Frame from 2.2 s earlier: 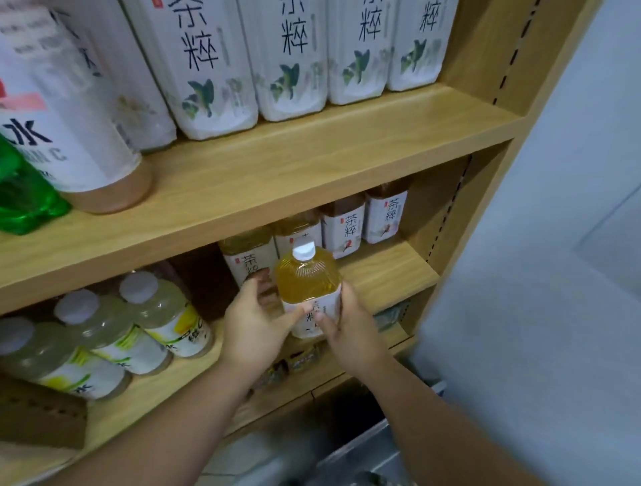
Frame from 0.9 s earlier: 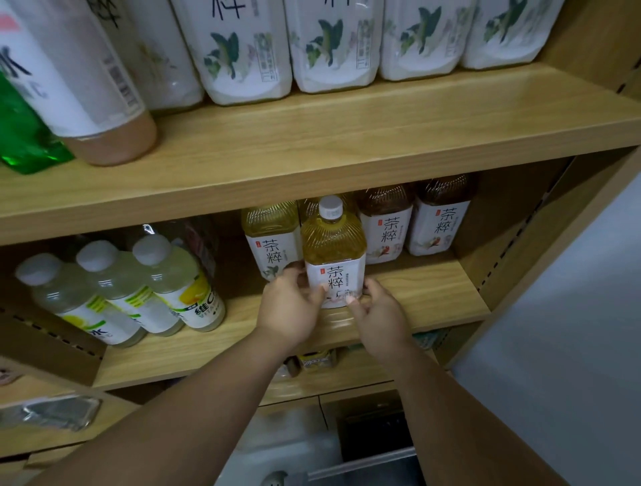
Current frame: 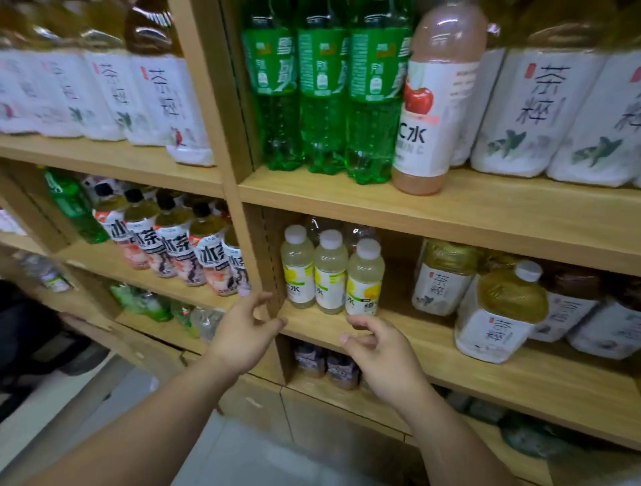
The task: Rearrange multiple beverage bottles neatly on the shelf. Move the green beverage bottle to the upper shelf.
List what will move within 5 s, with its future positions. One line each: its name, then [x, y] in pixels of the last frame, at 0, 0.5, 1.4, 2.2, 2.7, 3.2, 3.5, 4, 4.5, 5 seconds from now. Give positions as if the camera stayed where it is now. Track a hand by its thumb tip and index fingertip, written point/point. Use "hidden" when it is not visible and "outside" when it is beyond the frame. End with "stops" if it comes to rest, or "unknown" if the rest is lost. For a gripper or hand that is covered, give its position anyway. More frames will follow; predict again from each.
green Sprite bottle with yellow cap: [75, 205] [75, 205] [75, 205] [65, 208] [11, 216] [15, 244] [38, 237] outside hidden hidden
left hand: [284, 313]/[275, 294] [122, 300]/[115, 291] [37, 212]/[32, 195] [54, 203]/[57, 195] outside/[17, 193] outside/[16, 203] outside outside unknown
right hand: [343, 332]/[345, 316] [173, 304]/[182, 294] [62, 230]/[80, 220] [59, 225]/[74, 216] [8, 242]/[35, 220] [13, 292]/[63, 249] [54, 314]/[127, 235] [318, 169]/outside unknown

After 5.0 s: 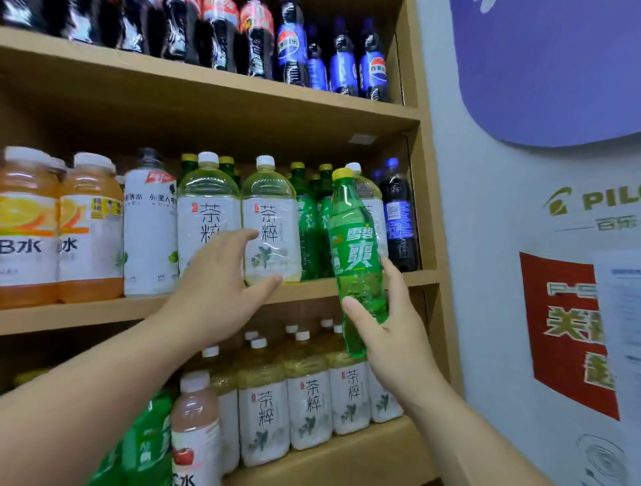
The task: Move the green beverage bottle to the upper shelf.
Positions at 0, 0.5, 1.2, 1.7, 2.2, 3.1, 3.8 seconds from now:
green Sprite bottle with yellow cap: [357, 263] [324, 200] [319, 209] [320, 209] [315, 210] [274, 215] [274, 215]
pale green tea bottle with white label: [269, 222] [269, 222] [273, 224] [285, 215] [238, 183] [196, 321] [295, 435]
left hand: [280, 274]/[258, 226] [273, 188]/[244, 183] [294, 195]/[251, 177] [308, 199]/[278, 145] [271, 160]/[226, 96] [229, 284]/[189, 213] [314, 412]/[283, 359]
right hand: [345, 295]/[380, 248] [314, 227]/[348, 193] [311, 239]/[345, 212] [313, 240]/[345, 213] [311, 242]/[340, 214] [295, 255]/[292, 248] [301, 474]/[309, 407]

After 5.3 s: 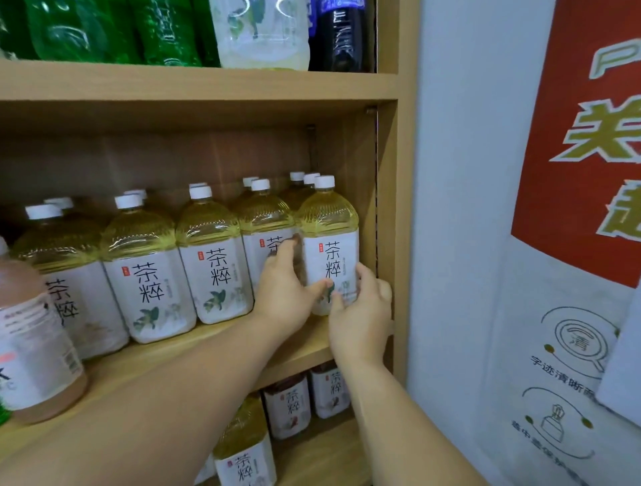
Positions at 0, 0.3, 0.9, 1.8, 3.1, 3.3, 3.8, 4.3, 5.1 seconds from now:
pale green tea bottle with white label: [260, 32] [260, 32] [260, 32] outside [240, 165] [251, 252] [272, 280] [283, 259] [275, 259]
left hand: [330, 281]/[304, 245] [340, 278]/[310, 241] [276, 189]/[252, 133] outside [214, 265]/[120, 95] [239, 321]/[190, 222] [268, 329]/[232, 259] [279, 308]/[255, 249] [221, 384]/[210, 318]
right hand: [339, 291]/[358, 263] [349, 291]/[350, 259] [324, 142]/[334, 128] [265, 5]/outside [269, 260]/[284, 166] [276, 318]/[286, 253] [291, 322]/[302, 273] [299, 295]/[313, 294] [307, 293]/[318, 302]

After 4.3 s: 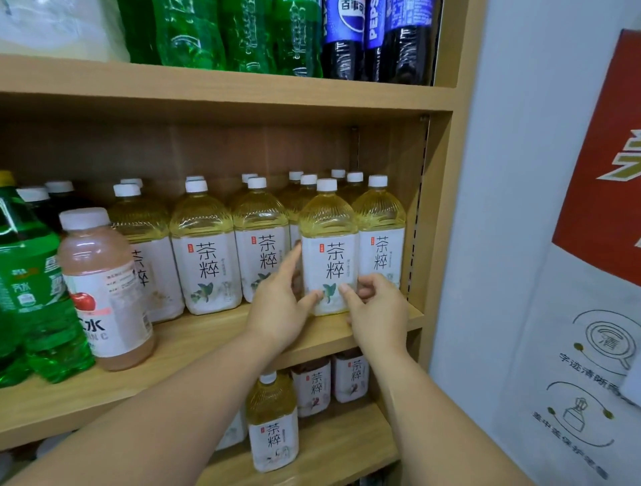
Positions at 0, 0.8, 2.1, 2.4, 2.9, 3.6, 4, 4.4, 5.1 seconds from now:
green Sprite bottle with yellow cap: [35, 286] [35, 286] [35, 286] [0, 295] outside outside outside outside outside
left hand: [322, 293]/[303, 238] [277, 353]/[268, 296] outside outside outside outside outside outside [310, 25]/outside
right hand: [339, 283]/[352, 283] [348, 282]/[356, 291] outside outside outside [145, 131]/outside outside [293, 28]/outside [291, 49]/outside

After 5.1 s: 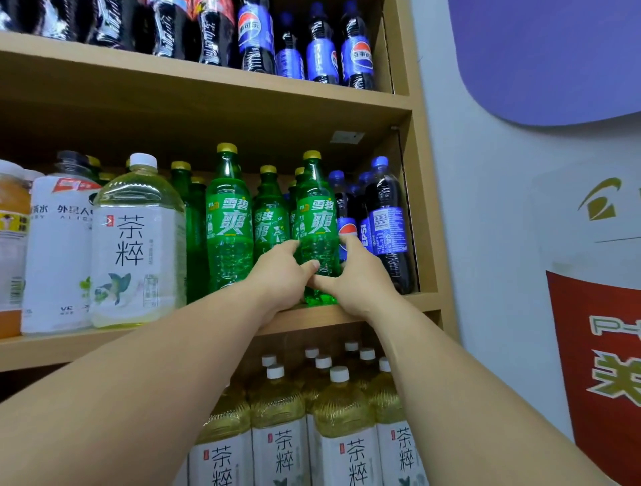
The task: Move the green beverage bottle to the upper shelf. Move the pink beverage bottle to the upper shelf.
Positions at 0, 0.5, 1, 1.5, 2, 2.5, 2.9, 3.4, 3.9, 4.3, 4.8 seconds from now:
green Sprite bottle with yellow cap: outside outside outside outside outside outside outside outside outside [140, 421] [286, 211]
green Sprite bottle with yellow cap: outside outside outside outside outside outside outside outside outside outside [76, 204]
left hand: [317, 259]/[294, 235] [245, 346]/[253, 306] outside outside outside outside outside outside outside outside [112, 264]/[83, 241]
right hand: [303, 278]/[334, 237] [314, 315]/[324, 282] outside outside outside outside outside outside outside outside/[187, 387] [267, 235]/[325, 201]

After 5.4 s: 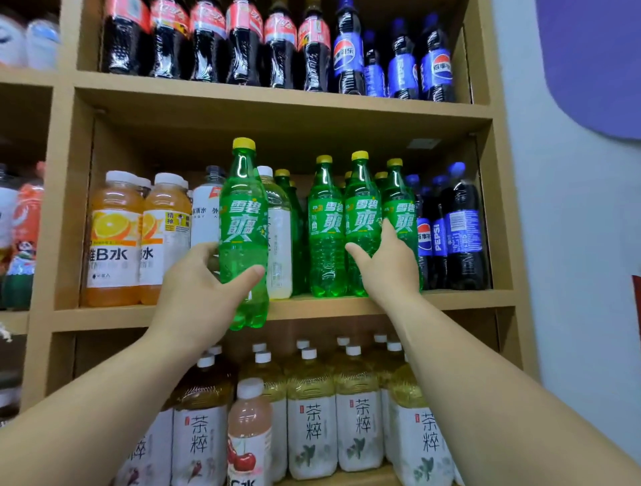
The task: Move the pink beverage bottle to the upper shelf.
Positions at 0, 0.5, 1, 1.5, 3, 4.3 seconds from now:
green Sprite bottle with yellow cap: [243, 234] [225, 231] [154, 217] [150, 230] [283, 228] [286, 233]
pale green tea bottle with white label: [276, 235] [276, 235] [265, 235] [268, 233] [381, 247] [366, 443]
left hand: [259, 262]/[226, 241] [244, 259]/[205, 236] [172, 248]/[142, 228] [163, 260]/[136, 235] [299, 243]/[258, 220] [385, 448]/[341, 395]
right hand: [349, 240]/[390, 215] [356, 240]/[386, 215] [232, 247]/[288, 200] [231, 263]/[284, 197] [361, 273]/[421, 205] outside/[400, 414]

